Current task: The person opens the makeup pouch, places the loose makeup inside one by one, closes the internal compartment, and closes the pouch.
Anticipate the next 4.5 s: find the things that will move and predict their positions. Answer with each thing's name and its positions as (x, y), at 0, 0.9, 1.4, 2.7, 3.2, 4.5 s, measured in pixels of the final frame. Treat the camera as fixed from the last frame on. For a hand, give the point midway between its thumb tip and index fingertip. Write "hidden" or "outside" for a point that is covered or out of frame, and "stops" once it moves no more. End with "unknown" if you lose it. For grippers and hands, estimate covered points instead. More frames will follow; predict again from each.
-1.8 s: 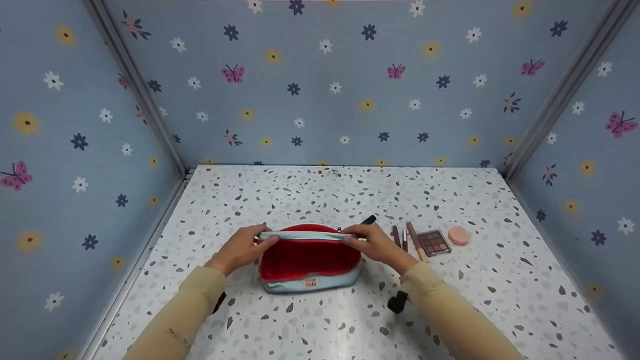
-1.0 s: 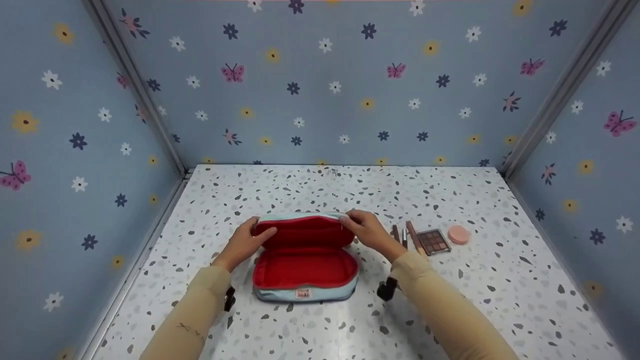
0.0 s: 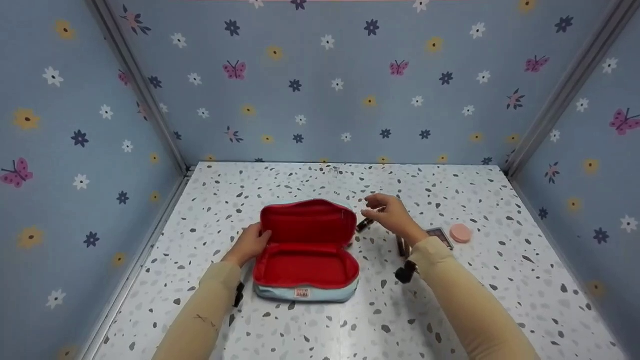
black makeup tube with metallic band: (365, 224) (366, 223) (366, 224) (372, 217) (372, 212) (343, 208)
right hand: (356, 201) (357, 217) (358, 220) (364, 216) (365, 210) (334, 205)

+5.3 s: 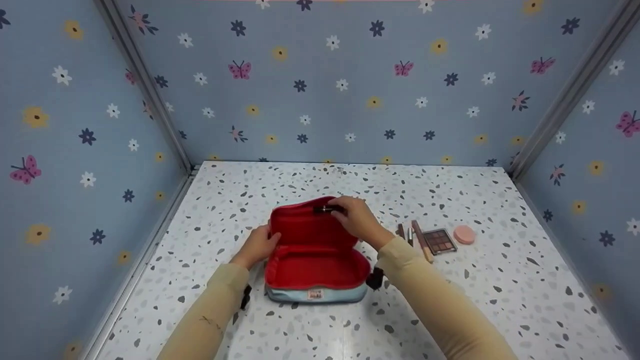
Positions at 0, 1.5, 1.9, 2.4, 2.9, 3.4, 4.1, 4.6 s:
black makeup tube with metallic band: (329, 209) (321, 217) (316, 237) stops
right hand: (322, 204) (317, 211) (315, 216) (317, 214) (340, 204) (365, 204) (394, 209) (405, 224)

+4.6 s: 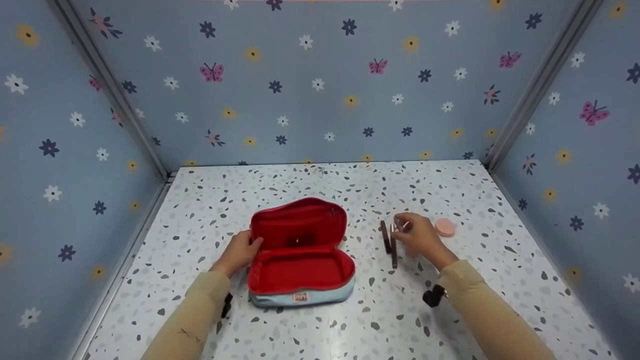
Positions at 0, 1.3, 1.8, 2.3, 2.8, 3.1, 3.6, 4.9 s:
slim brown makeup pencil: (385, 237) (383, 236) (372, 238) (365, 232) (361, 219) (356, 214) (341, 209) (305, 215)
right hand: (386, 220) (373, 236) (365, 238) (359, 232) (356, 216) (351, 212) (336, 207) (302, 208)

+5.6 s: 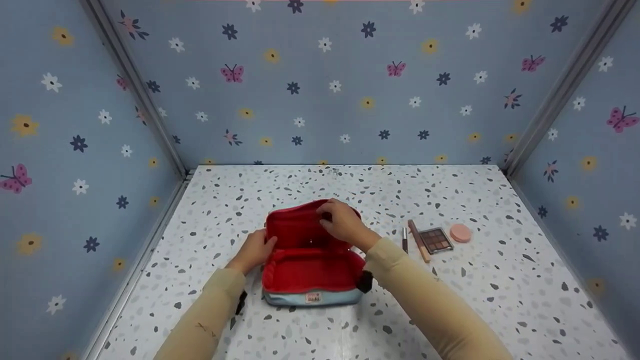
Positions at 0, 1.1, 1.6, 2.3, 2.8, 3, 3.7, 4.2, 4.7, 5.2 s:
slim maroon lip tube with silver cap: (405, 241) (405, 241) (405, 241) (405, 241) (405, 241) (405, 241) (405, 241) (417, 248) (413, 251) (404, 248)
right hand: (311, 212) (318, 218) (328, 210) (358, 213) (375, 219) (379, 223) (385, 233) (392, 237) (391, 241) (384, 248)

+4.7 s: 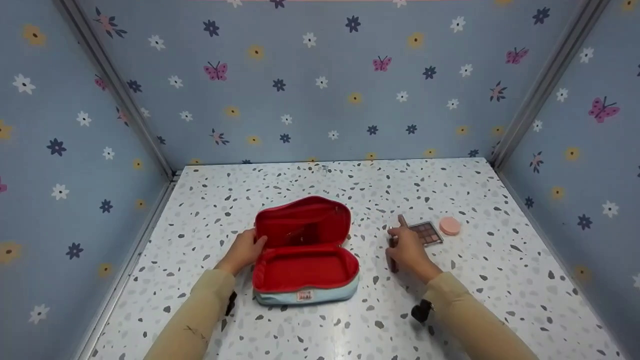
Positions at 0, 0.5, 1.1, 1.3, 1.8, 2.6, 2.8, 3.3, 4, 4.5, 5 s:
slim maroon lip tube with silver cap: (392, 250) (383, 247) (381, 246) (380, 244) (377, 231) (375, 221) (374, 219) (365, 212) (342, 208) (327, 208) (314, 209)
right hand: (382, 237) (374, 244) (376, 247) (374, 244) (372, 231) (373, 220) (371, 217) (363, 210) (342, 205) (326, 204) (313, 203)

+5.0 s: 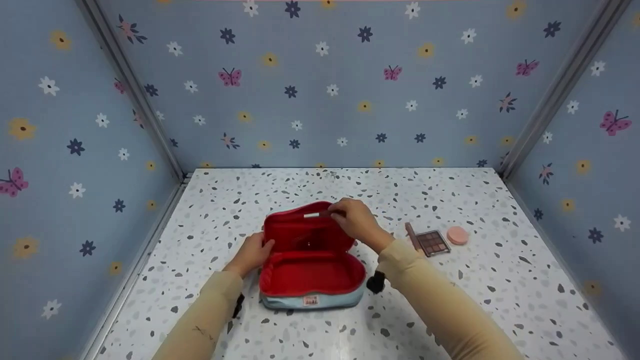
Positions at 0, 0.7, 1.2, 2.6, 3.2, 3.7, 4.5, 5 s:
slim maroon lip tube with silver cap: (323, 214) (318, 220) (309, 227) (301, 235) stops
right hand: (322, 208) (311, 212) (314, 213) (316, 220) (327, 211) (354, 208) (383, 209) (395, 213)

